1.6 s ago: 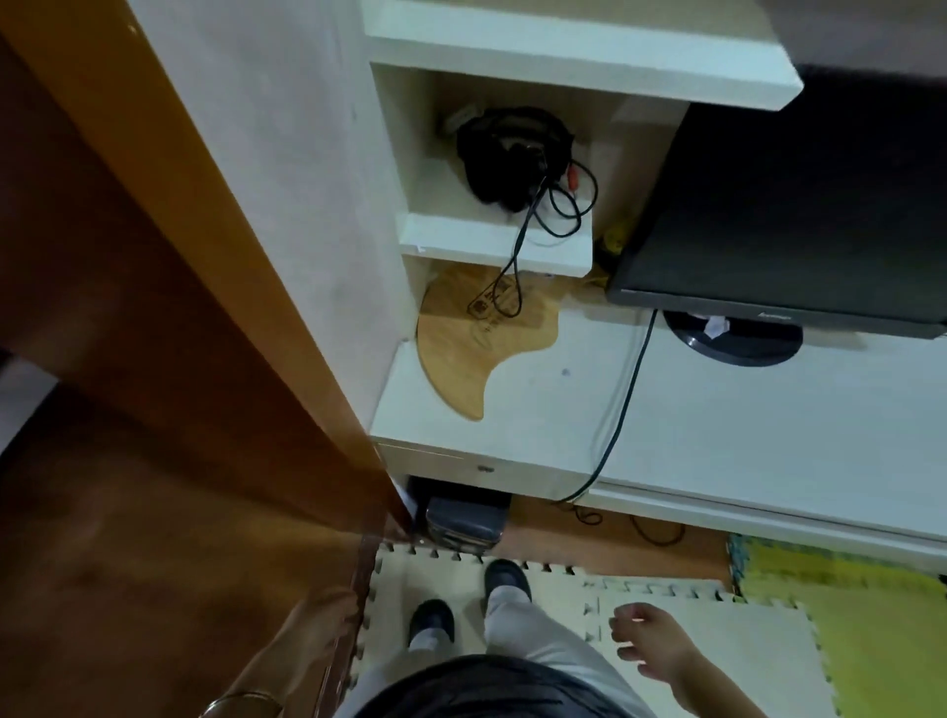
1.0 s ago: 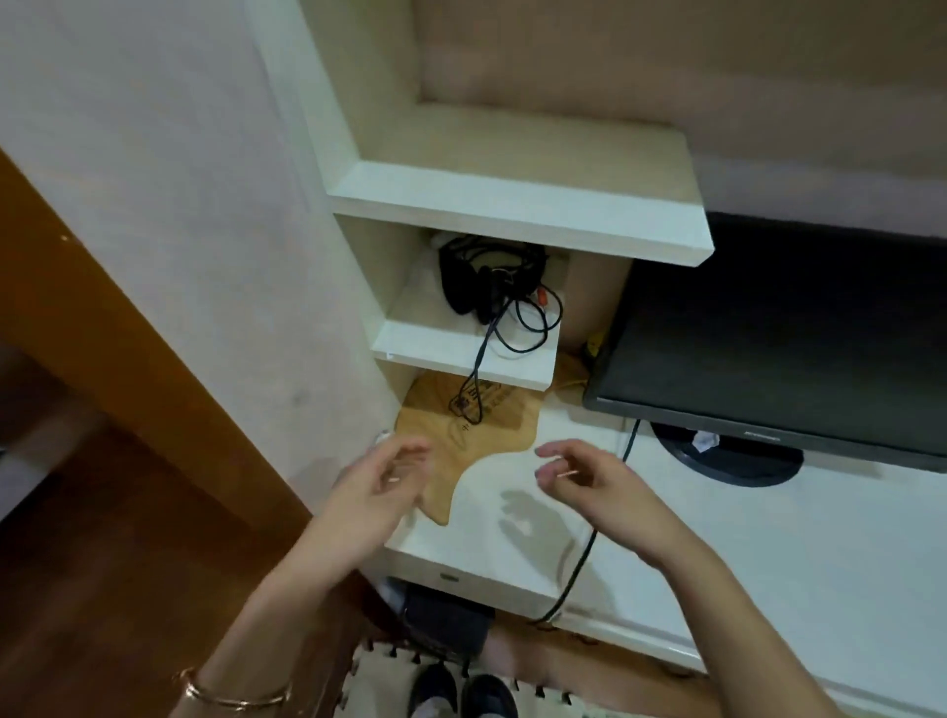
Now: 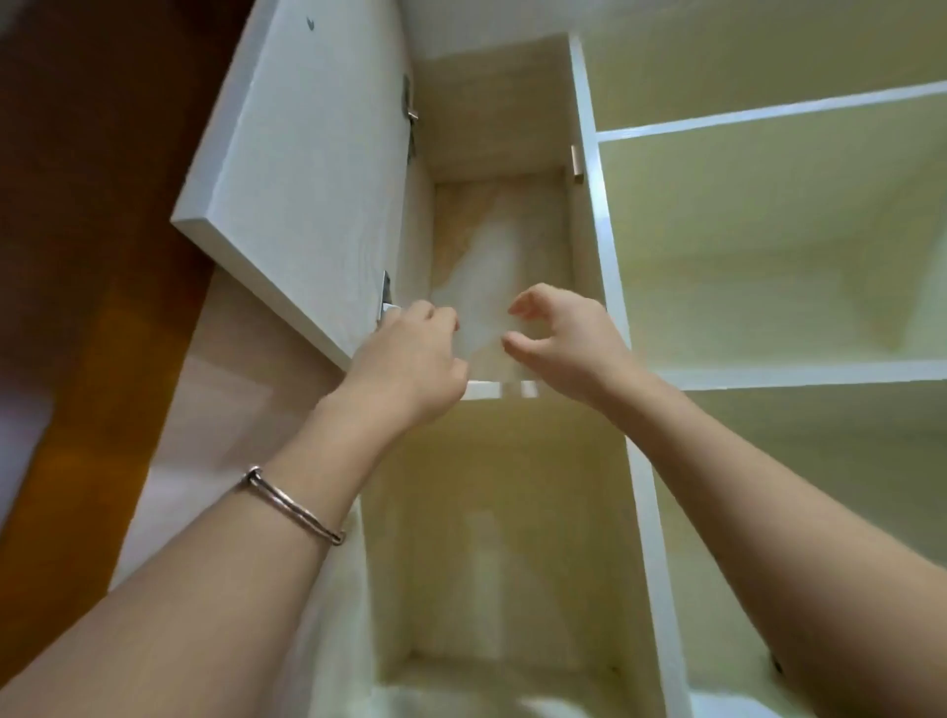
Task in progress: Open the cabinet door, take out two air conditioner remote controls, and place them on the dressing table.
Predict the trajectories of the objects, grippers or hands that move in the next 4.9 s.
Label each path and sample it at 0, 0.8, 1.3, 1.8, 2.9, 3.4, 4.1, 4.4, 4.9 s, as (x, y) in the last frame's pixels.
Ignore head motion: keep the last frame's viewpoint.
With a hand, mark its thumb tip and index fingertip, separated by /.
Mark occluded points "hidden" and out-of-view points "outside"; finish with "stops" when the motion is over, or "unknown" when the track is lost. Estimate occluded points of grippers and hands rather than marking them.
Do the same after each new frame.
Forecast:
red and white remote control: hidden (414, 383) (417, 378) (446, 328) hidden hidden hidden hidden hidden
red and white remote control: hidden (483, 382) (525, 376) (541, 331) hidden hidden hidden hidden hidden
left hand: (452, 352)/(449, 322) (448, 379)/(419, 394) (456, 377)/(433, 386) (487, 323)/(444, 356) unknown
right hand: (502, 332)/(505, 309) (453, 389)/(467, 394) (486, 387)/(511, 384) (491, 307)/(546, 322) unknown

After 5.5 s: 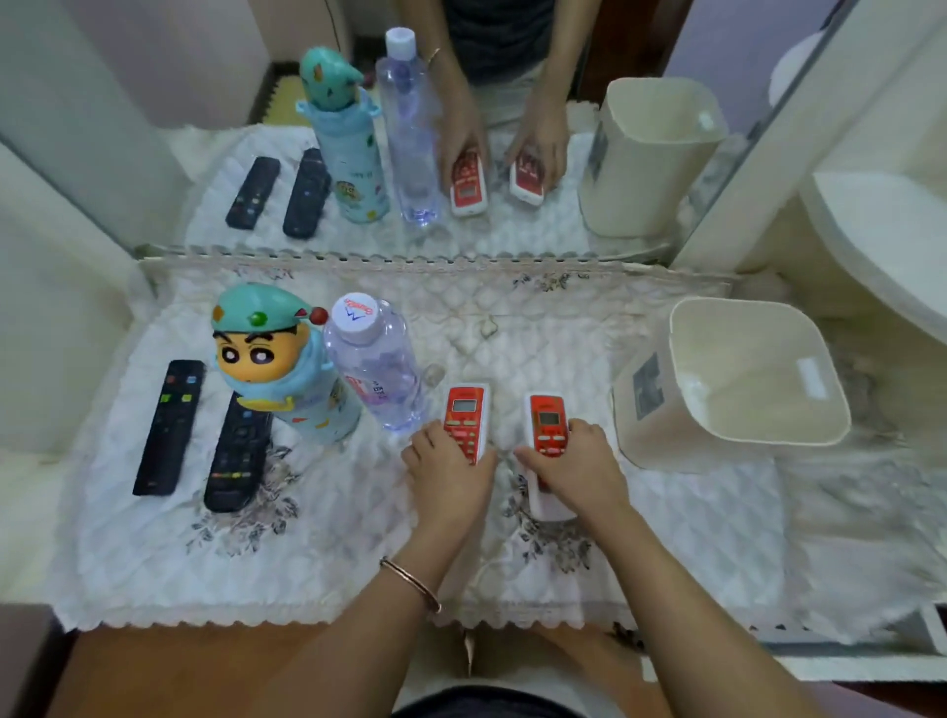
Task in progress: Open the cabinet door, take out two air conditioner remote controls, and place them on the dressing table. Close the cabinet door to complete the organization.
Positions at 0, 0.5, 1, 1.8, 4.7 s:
red and white remote control: (549, 450) (528, 428) (522, 423) (523, 425) hidden
left hand: (488, 446)/(435, 423) (488, 471)/(439, 414) (486, 464)/(441, 404) (456, 484)/(434, 443) unknown
right hand: (513, 445)/(557, 434) (509, 430)/(544, 413) (505, 441)/(541, 407) (542, 464)/(562, 432) unknown

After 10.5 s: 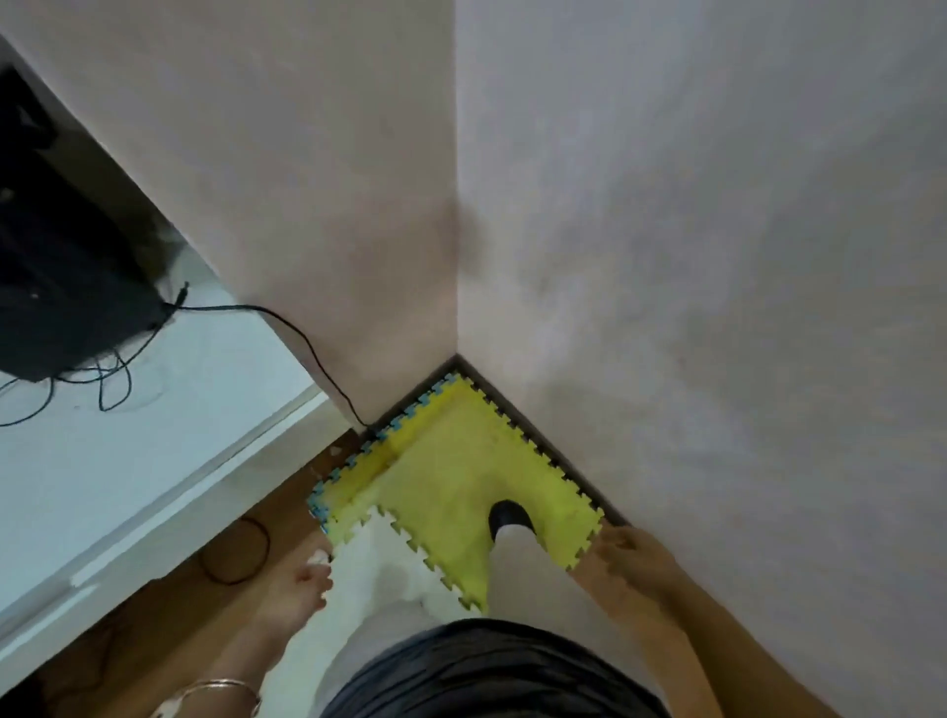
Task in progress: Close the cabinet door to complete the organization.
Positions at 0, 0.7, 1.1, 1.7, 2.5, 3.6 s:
left hand: (325, 571)/(334, 571) (340, 589)/(351, 598) (271, 517)/(284, 514) (149, 413)/(134, 392) unknown
right hand: (596, 549)/(597, 543) (530, 391)/(531, 390) (493, 359)/(488, 359) (234, 248)/(208, 241) unknown

